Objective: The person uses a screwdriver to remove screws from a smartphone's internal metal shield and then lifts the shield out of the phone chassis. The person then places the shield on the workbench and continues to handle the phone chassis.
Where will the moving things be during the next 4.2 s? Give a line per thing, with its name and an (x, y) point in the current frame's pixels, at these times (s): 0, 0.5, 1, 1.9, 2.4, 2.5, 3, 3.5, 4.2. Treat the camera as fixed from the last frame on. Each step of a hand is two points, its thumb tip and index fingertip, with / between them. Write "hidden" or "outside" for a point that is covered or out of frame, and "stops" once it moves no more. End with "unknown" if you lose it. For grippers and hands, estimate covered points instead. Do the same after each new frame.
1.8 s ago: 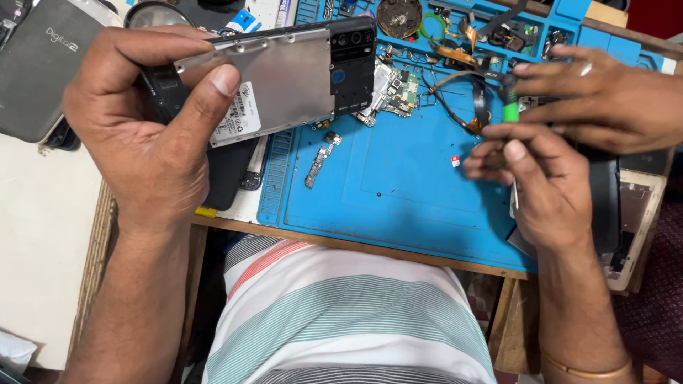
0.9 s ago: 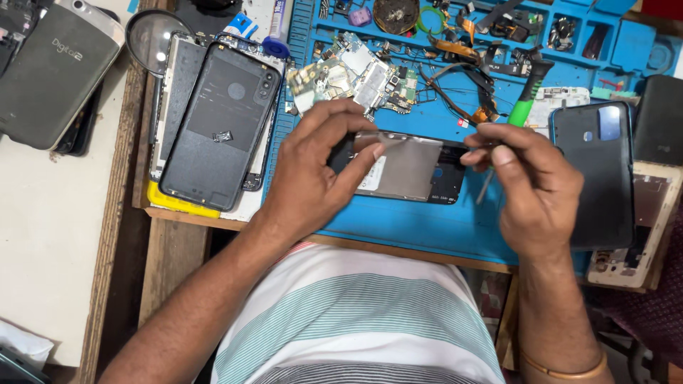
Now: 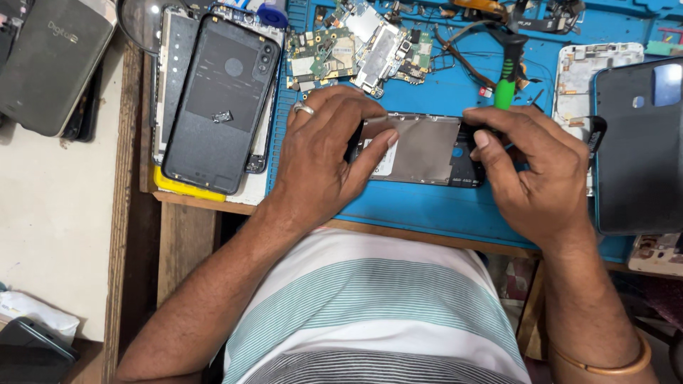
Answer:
black smartphone chassis: (417, 149) (417, 149) (427, 135) (422, 175) stops
silver metal shield with white label: (411, 149) (407, 150) (412, 137) (409, 176) (425, 175) stops
green and black screwdriver: (504, 93) (515, 99) (548, 113) (587, 116) (566, 125) (541, 132) (536, 123) (560, 118) (571, 142)
left hand: (390, 140)/(378, 113) (393, 190)/(393, 132) (412, 183)/(396, 126) (406, 224)/(400, 176) (432, 161)/(451, 139) (432, 143)/(444, 125) (405, 142)/(417, 127) (418, 118)/(400, 105) (399, 113)/(401, 102)
right hand: (480, 133)/(473, 113) (491, 138)/(480, 118) (505, 146)/(597, 98) (563, 127)/(634, 86) (543, 107)/(567, 71) (522, 113)/(537, 81) (518, 105)/(528, 74) (536, 91)/(554, 67) (546, 116)/(569, 88)

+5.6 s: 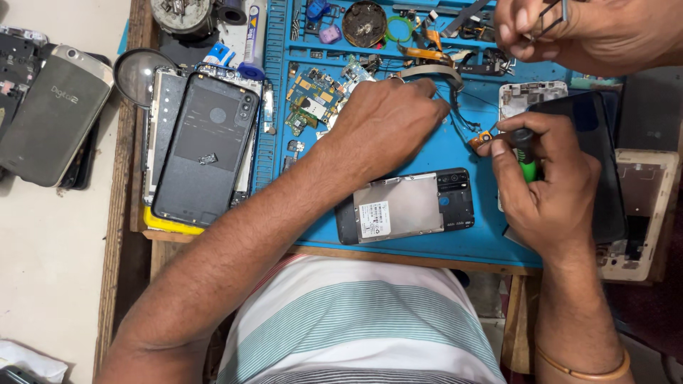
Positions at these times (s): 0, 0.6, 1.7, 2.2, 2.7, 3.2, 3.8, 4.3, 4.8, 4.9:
black smartphone chassis: (404, 206) (404, 206) (404, 206) (404, 206) (399, 207) (397, 200) (388, 192) stops
silver metal shield with white label: (397, 208) (397, 208) (397, 208) (397, 208) (391, 207) (386, 202) (383, 193) stops
green and black screwdriver: (527, 169) (524, 185) (417, 260) (421, 264) (500, 197) (488, 182) (385, 265) (384, 255) (395, 248) (387, 253)
small red and white SIM card: hidden (456, 109) hidden (497, 134) (497, 134) (497, 134) hidden hidden hidden hidden
left hand: (422, 120)/(425, 116) (446, 105)/(444, 122) (505, 134)/(499, 129) (435, 145)/(431, 135) (381, 262)/(382, 180) (381, 245)/(362, 180) (376, 240)/(366, 175) stops
right hand: (500, 141)/(510, 128) (485, 163)/(489, 146) (399, 272)/(382, 243) (398, 280)/(387, 253) (508, 174)/(482, 172) (507, 175)/(482, 172) (391, 269)/(375, 243) (380, 272)/(362, 269) (392, 267)/(378, 256) (383, 273)/(369, 262)

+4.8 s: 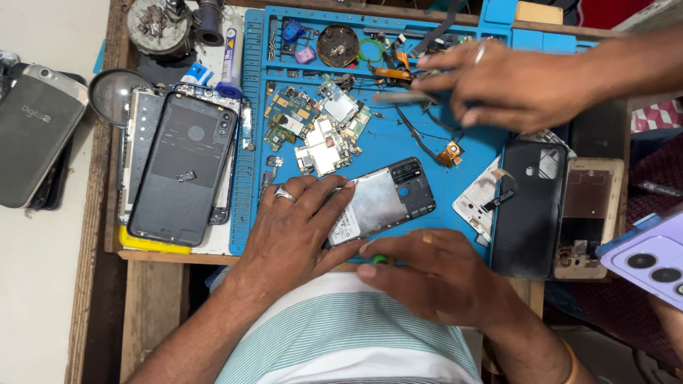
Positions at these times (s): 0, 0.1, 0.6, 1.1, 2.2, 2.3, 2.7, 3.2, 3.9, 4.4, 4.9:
green and black screwdriver: (380, 259) (372, 264) (373, 263) (371, 258) (427, 202) (427, 202) (421, 204) (434, 223) (451, 235) (449, 233) (447, 223)
right hand: (378, 278)/(365, 269) (369, 285)/(356, 276) (369, 283)/(357, 272) (373, 280)/(353, 262) (420, 212)/(450, 161) (421, 212)/(452, 160) (415, 212)/(441, 169) (428, 229)/(459, 204) (438, 235)/(493, 221) (436, 237)/(489, 219) (433, 231)/(481, 203)

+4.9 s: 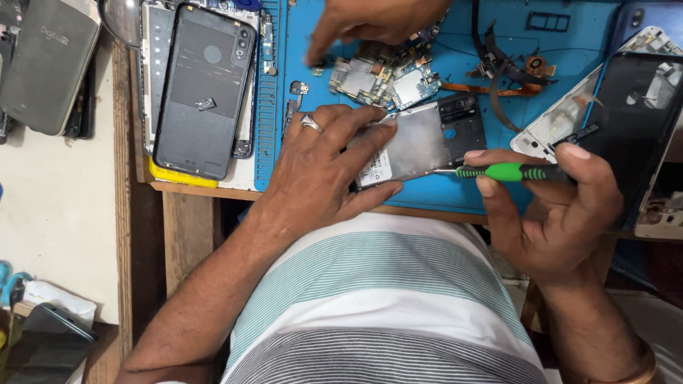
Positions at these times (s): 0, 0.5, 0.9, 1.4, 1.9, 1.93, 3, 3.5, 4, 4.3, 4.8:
black smartphone chassis: (413, 143) (413, 140) (412, 141) (412, 142) (409, 143) (409, 143) (401, 149) (390, 151) (382, 154) stops
silver metal shield with white label: (404, 146) (406, 142) (405, 144) (405, 144) (400, 146) (400, 146) (394, 151) (385, 152) (378, 155) stops
green and black screwdriver: (504, 172) (492, 175) (492, 177) (483, 181) (483, 165) (485, 163) (477, 180) (469, 180) (465, 182) (471, 175) (474, 180)
left hand: (398, 189)/(389, 129) (395, 192)/(392, 134) (396, 194)/(392, 137) (395, 194)/(391, 139) (395, 197)/(388, 139) (395, 197)/(388, 138) (387, 202)/(385, 141) (383, 200)/(378, 141) (381, 202)/(376, 145) (382, 201)/(373, 141) (378, 197)/(374, 147)
right hand: (482, 180)/(559, 149) (472, 183)/(542, 156) (474, 184)/(536, 161) (463, 188)/(524, 153) (460, 175)/(526, 135) (463, 173)/(532, 133) (444, 185)/(518, 162) (444, 184)/(503, 168) (443, 183)/(497, 166) (444, 176)/(508, 158) (449, 172)/(519, 160)

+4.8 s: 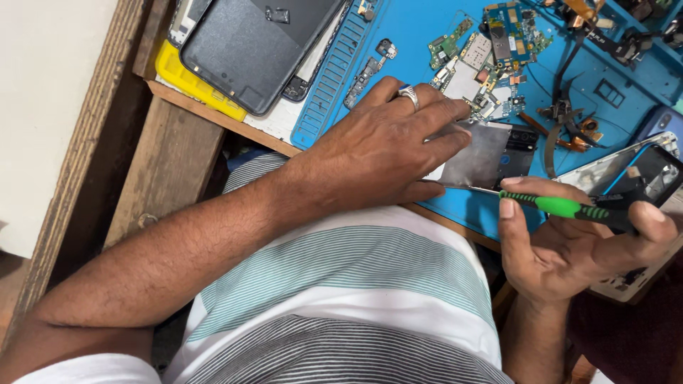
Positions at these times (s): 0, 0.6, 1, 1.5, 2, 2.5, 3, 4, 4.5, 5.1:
black smartphone chassis: (461, 153) (469, 149) (470, 151) (470, 152) (469, 150) (469, 150) (471, 149) stops
green and black screwdriver: (557, 206) (557, 203) (565, 205) (564, 205) (567, 202) (566, 196) (566, 200) (581, 193) (583, 192) (558, 209)
right hand: (510, 190)/(644, 203) (510, 195)/(628, 204) (513, 189)/(634, 204) (511, 197)/(626, 203) (510, 191)/(634, 195) (512, 190)/(628, 198) (509, 192)/(641, 195) (529, 190)/(661, 183) (533, 189)/(664, 183) (510, 194)/(641, 206)

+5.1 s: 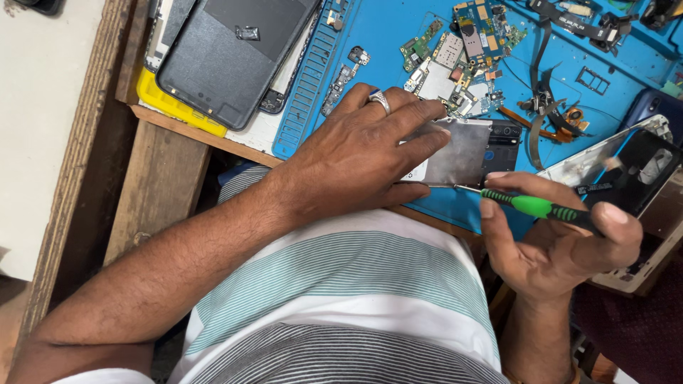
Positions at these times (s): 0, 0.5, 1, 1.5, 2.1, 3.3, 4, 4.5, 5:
black smartphone chassis: (447, 150) (447, 151) (443, 151) (446, 153) (451, 157) (495, 156) (495, 156) (463, 150) (453, 148)
silver metal shield with white label: (442, 150) (441, 151) (438, 151) (440, 153) (440, 156) (444, 67) (555, 149) (596, 160) (588, 163)
green and black screwdriver: (531, 206) (538, 203) (539, 194) (539, 201) (543, 197) (634, 185) (652, 172) hidden hidden
left hand: (424, 202)/(439, 142) (422, 201)/(436, 141) (423, 203)/(437, 142) (421, 203)/(438, 144) (424, 205)/(437, 143) (412, 68)/(422, 14) (474, 156)/(507, 98) (417, 203)/(429, 192) (423, 210)/(418, 210)
right hand: (487, 193)/(604, 199) (474, 202)/(595, 208) (490, 187)/(602, 190) (484, 197)/(600, 195) (489, 194)/(601, 184) (573, 192)/(579, 188) (605, 208)/(598, 208) (627, 228)/(585, 234) (621, 226)/(581, 231)

